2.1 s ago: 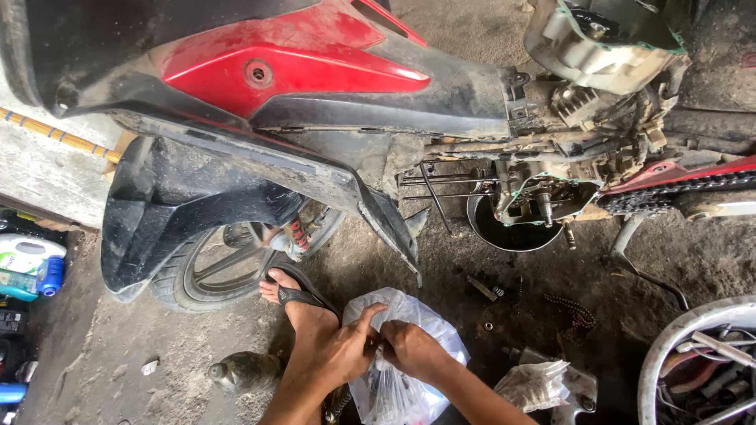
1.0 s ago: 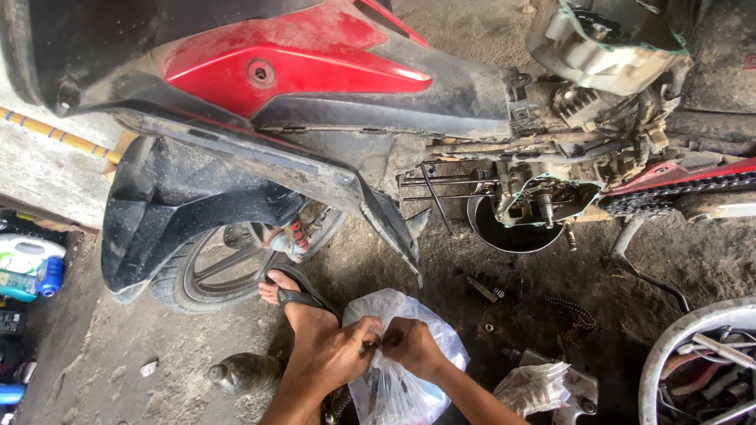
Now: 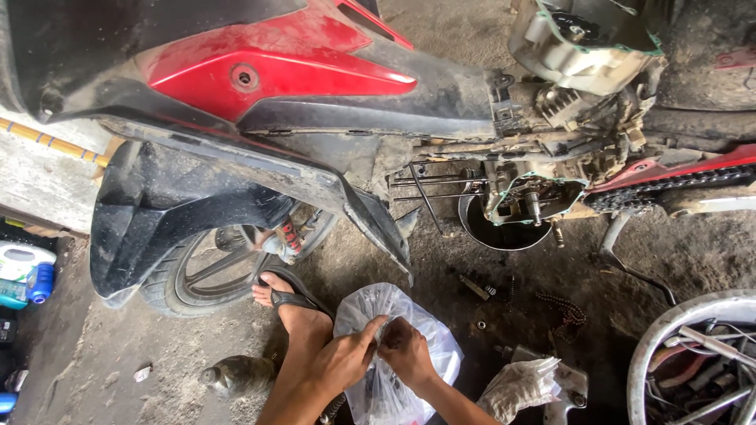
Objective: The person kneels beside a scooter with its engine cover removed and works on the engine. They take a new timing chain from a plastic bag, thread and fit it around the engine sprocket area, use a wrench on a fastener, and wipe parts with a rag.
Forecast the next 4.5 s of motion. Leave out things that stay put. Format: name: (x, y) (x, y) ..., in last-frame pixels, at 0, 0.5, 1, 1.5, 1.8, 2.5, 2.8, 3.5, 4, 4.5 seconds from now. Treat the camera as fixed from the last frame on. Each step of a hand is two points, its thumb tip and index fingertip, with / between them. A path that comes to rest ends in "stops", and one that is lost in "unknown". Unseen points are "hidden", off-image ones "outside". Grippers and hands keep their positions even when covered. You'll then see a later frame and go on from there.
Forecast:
left hand: (370, 350)/(379, 314) (372, 361)/(374, 337) (367, 353)/(376, 325) (369, 359)/(376, 323) (372, 355)/(371, 336) (370, 353)/(367, 349) (366, 352)/(363, 347) (364, 355)/(352, 355) (366, 334)/(367, 339) (382, 370)/(390, 355)
right hand: (382, 348)/(389, 341) (378, 346)/(389, 338) (378, 345)/(387, 339) (380, 346)/(391, 336) (376, 347)/(389, 338) (377, 346)/(389, 336) (375, 352)/(382, 343) (379, 349)/(378, 348) (365, 369)/(371, 344) (403, 317)/(392, 329)

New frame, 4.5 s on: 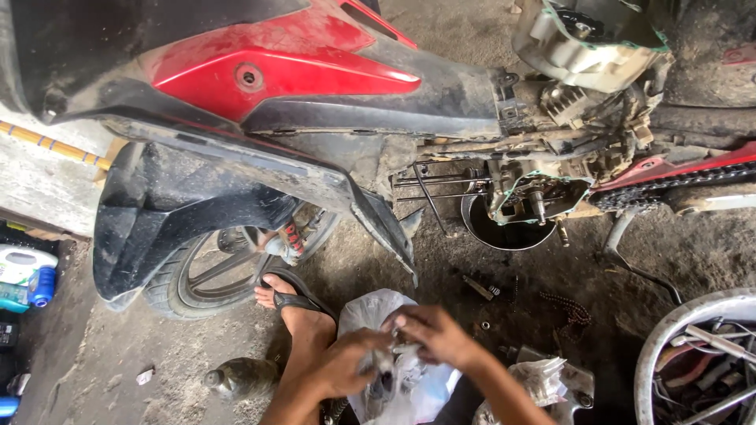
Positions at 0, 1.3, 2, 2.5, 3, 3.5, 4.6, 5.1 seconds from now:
large white plastic bag: (397, 357) (391, 354) (395, 354) (384, 359) (383, 362) (381, 367) (400, 359) (400, 359)
small clear bag of metal parts: hidden (392, 357) (392, 357) (383, 359) (384, 357) (373, 369) outside outside
left hand: (382, 370)/(389, 354) (366, 357)/(369, 335) (361, 339)/(359, 329) (372, 337)/(374, 342) (351, 349)/(346, 362) (287, 373)/(298, 369) outside outside
right hand: (401, 316)/(390, 329) (417, 412)/(420, 392) (413, 424)/(404, 411) (385, 351)/(385, 318) (441, 306)/(432, 310) (441, 314)/(425, 315) (446, 309)/(431, 301) unknown

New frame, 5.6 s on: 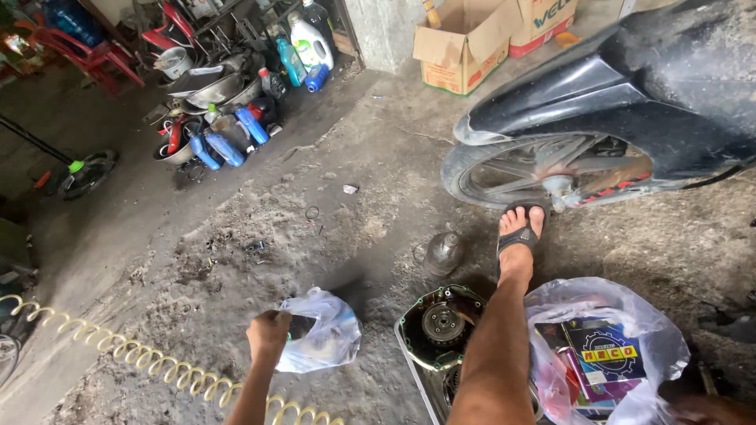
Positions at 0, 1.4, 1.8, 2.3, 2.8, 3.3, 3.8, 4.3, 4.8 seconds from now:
large white plastic bag: (605, 351) (536, 331) (544, 321) (536, 326) (535, 330) (569, 313) stops
small clear bag of metal parts: (318, 333) (315, 306) (315, 306) (315, 306) hidden hidden hidden hidden hidden
red and black chain box: hidden hidden hidden hidden hidden (669, 367) outside outside outside
dark blue parts package with yellow logo: (607, 357) (607, 357) (574, 298) (585, 313) (575, 323) (583, 328) (593, 335) stops
left hand: (286, 313)/(280, 315) (506, 286)/(505, 284) (513, 284)/(507, 284) (525, 295)/(516, 300) (528, 287)/(516, 302) (645, 383)/(646, 365) outside outside outside

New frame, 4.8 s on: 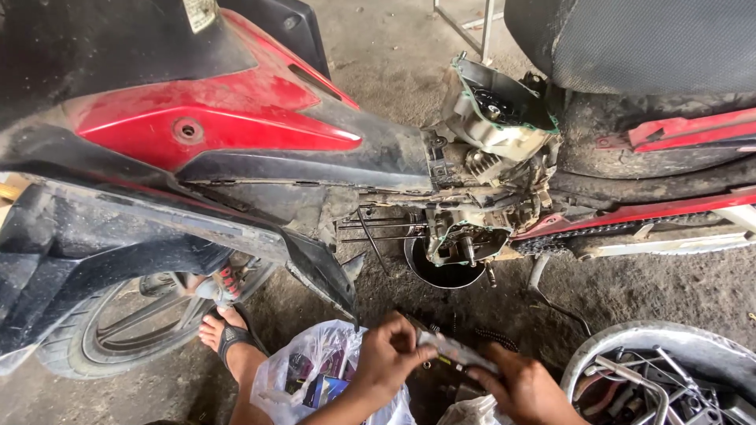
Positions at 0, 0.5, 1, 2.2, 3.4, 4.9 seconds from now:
red and black chain box: (458, 352) (486, 380) (454, 387) (538, 314) stops
red plastic chain packet: hidden (538, 402) (470, 379) (470, 352) (460, 349) (468, 363)
left hand: (433, 354)/(411, 346) (429, 323)/(461, 346) (447, 371)/(463, 388) (459, 376)/(452, 355) (445, 335)/(450, 324) (449, 356)/(440, 369)
right hand: (475, 384)/(483, 344) (498, 386)/(509, 346) (458, 400)/(452, 341) (482, 355)/(477, 346) (467, 377)/(466, 352) (487, 357)/(482, 345)

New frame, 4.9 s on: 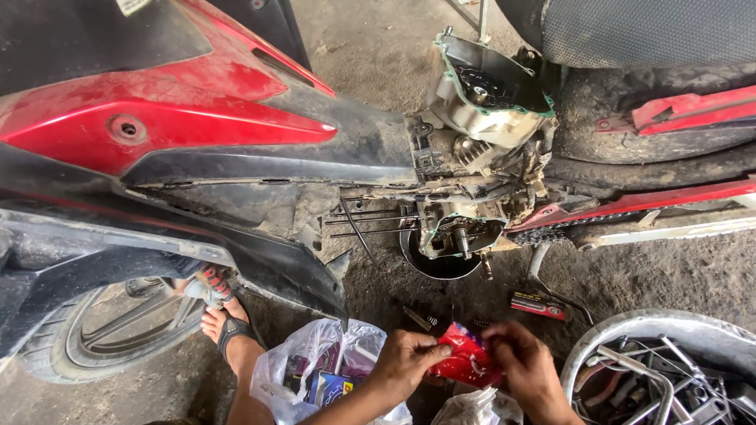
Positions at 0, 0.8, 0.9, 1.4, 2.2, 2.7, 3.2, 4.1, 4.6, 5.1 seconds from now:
red plastic chain packet: (468, 358) (466, 373) (468, 375) (481, 385) (474, 344) (503, 354) (515, 353) (537, 352) stops
new timing chain: hidden hidden hidden hidden hidden (422, 306) (453, 337) (468, 314) (487, 296) (482, 294)
left hand: (448, 352)/(438, 364) (455, 381)/(457, 373) (459, 383)/(464, 377) (477, 392)/(479, 382) (467, 361)/(458, 349) (420, 307)/(420, 306) (435, 322)/(425, 323) (413, 317)/(414, 300) (399, 313)/(394, 301) (402, 311)/(396, 304)
right hand: (488, 351)/(482, 338) (466, 370)/(473, 360) (470, 368)/(480, 362) (486, 371)/(493, 367) (491, 333)/(499, 342) (504, 338)/(513, 330) (482, 361)/(477, 365) (534, 335)/(528, 319) (568, 327)/(571, 312) (565, 323)/(568, 308)

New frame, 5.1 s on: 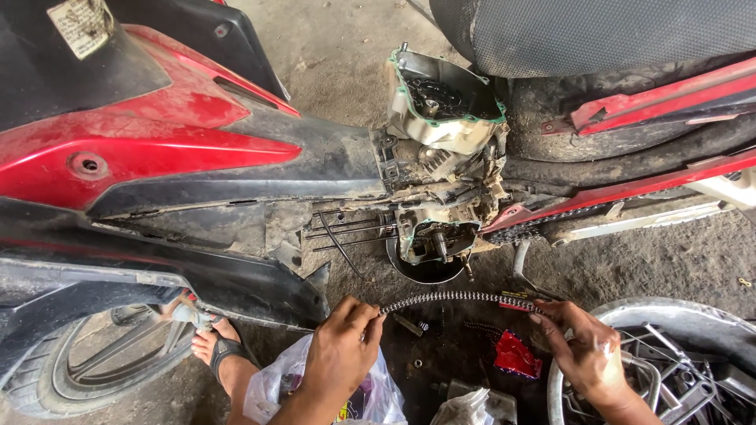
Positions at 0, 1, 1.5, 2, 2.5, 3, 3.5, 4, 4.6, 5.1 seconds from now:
new timing chain: (458, 296) (459, 292) (459, 292) (452, 327) (433, 304) (415, 264) (403, 245) (402, 251) (400, 259) (381, 246)
left hand: (381, 319)/(375, 313) (380, 319)/(373, 314) (379, 317)/(371, 313) (399, 311)/(395, 306) (433, 289)/(432, 288) (406, 257)/(402, 254) (389, 238)/(398, 243) (393, 236)/(396, 246) (373, 236)/(379, 242) (351, 248)/(362, 252)
right hand: (541, 319)/(543, 304) (542, 315)/(546, 301) (541, 315)/(547, 302) (516, 327)/(514, 315) (428, 337)/(425, 308) (432, 268)/(431, 264) (416, 249)/(416, 236) (416, 243)/(419, 229) (425, 278)/(430, 265) (452, 259)/(458, 259)

